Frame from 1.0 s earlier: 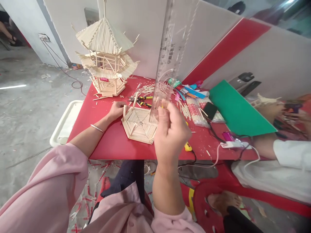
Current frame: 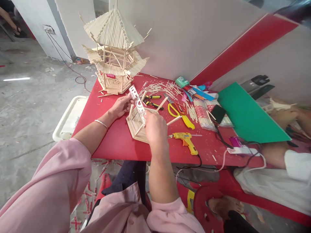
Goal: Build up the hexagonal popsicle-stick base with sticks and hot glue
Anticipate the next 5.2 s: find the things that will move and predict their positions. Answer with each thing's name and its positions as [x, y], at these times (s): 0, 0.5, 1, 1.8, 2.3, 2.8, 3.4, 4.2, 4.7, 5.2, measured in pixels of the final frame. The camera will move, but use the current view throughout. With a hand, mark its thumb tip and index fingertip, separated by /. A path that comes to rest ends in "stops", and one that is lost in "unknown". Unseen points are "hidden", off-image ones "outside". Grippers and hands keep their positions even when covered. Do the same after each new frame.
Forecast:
clear plastic ruler: [138, 106] [136, 107] [138, 113] [136, 115] stops
left hand: [133, 92]/[132, 100] [135, 98]/[128, 101] [135, 103]/[132, 102] [134, 107]/[126, 107] [133, 108]/[124, 109] [133, 108]/[125, 111] stops
right hand: [148, 117]/[143, 117] [182, 129]/[177, 123] [140, 150]/[146, 131] [143, 148]/[142, 133] [143, 147]/[141, 134] stops

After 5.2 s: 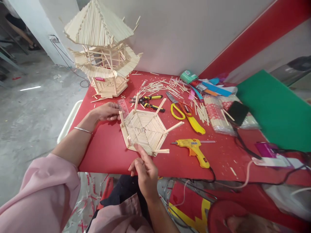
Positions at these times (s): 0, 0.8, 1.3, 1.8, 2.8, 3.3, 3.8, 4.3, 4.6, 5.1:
clear plastic ruler: [128, 122] [129, 122] [129, 122] [128, 121] [128, 117] stops
left hand: [125, 113]/[119, 116] [126, 113]/[120, 116] [126, 114]/[119, 116] [126, 113]/[120, 115] [121, 97]/[116, 100] [120, 96]/[116, 99] [120, 97]/[115, 100] stops
right hand: [137, 158]/[136, 143] [137, 158]/[136, 144] [136, 159]/[135, 144] [136, 158]/[136, 144] [135, 166]/[141, 143] stops

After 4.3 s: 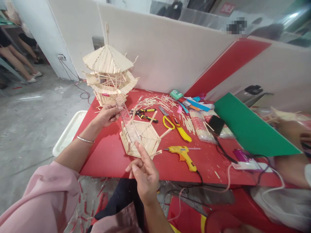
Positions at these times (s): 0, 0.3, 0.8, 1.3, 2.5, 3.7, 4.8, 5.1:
clear plastic ruler: [128, 123] [128, 123] [128, 123] [131, 126] [129, 132] [130, 132] [131, 125] [131, 124]
left hand: [124, 110]/[119, 112] [124, 109]/[119, 112] [124, 110]/[119, 112] [129, 115]/[122, 118] [126, 123]/[121, 126] [127, 123]/[119, 126] [125, 110]/[119, 114] [125, 110]/[119, 115]
right hand: [134, 163]/[138, 143] [134, 164]/[139, 144] [133, 165]/[140, 144] [135, 166]/[139, 146] [133, 166]/[134, 150] [133, 166]/[134, 149] [134, 165]/[139, 145] [135, 165]/[140, 145]

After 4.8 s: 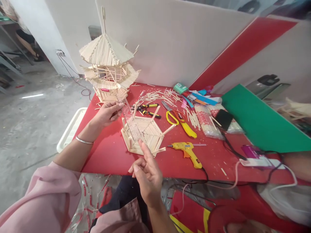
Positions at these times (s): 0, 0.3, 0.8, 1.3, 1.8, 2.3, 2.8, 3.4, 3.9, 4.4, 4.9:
right hand: [136, 163]/[141, 142] [137, 164]/[142, 142] [136, 163]/[141, 142] [135, 162]/[140, 141] [133, 161]/[138, 140] [133, 158]/[136, 139] [128, 145]/[131, 136] [129, 142]/[128, 140] [129, 143]/[128, 143] stops

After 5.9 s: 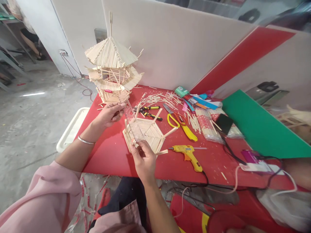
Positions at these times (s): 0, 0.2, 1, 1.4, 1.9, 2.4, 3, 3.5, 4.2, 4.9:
left hand: [127, 106]/[121, 111] [127, 106]/[121, 111] [129, 110]/[123, 115] [128, 111]/[122, 119] [122, 108]/[115, 118] [128, 117]/[122, 128] [120, 121]/[121, 126] [139, 153]/[139, 147] [140, 149]/[141, 148] [139, 149]/[141, 149]
right hand: [132, 144]/[130, 144] [132, 144]/[131, 144] [132, 145]/[130, 141] [132, 145]/[130, 141] [132, 147]/[131, 143] [134, 148]/[132, 143] [136, 149]/[134, 145] [138, 151]/[133, 147] stops

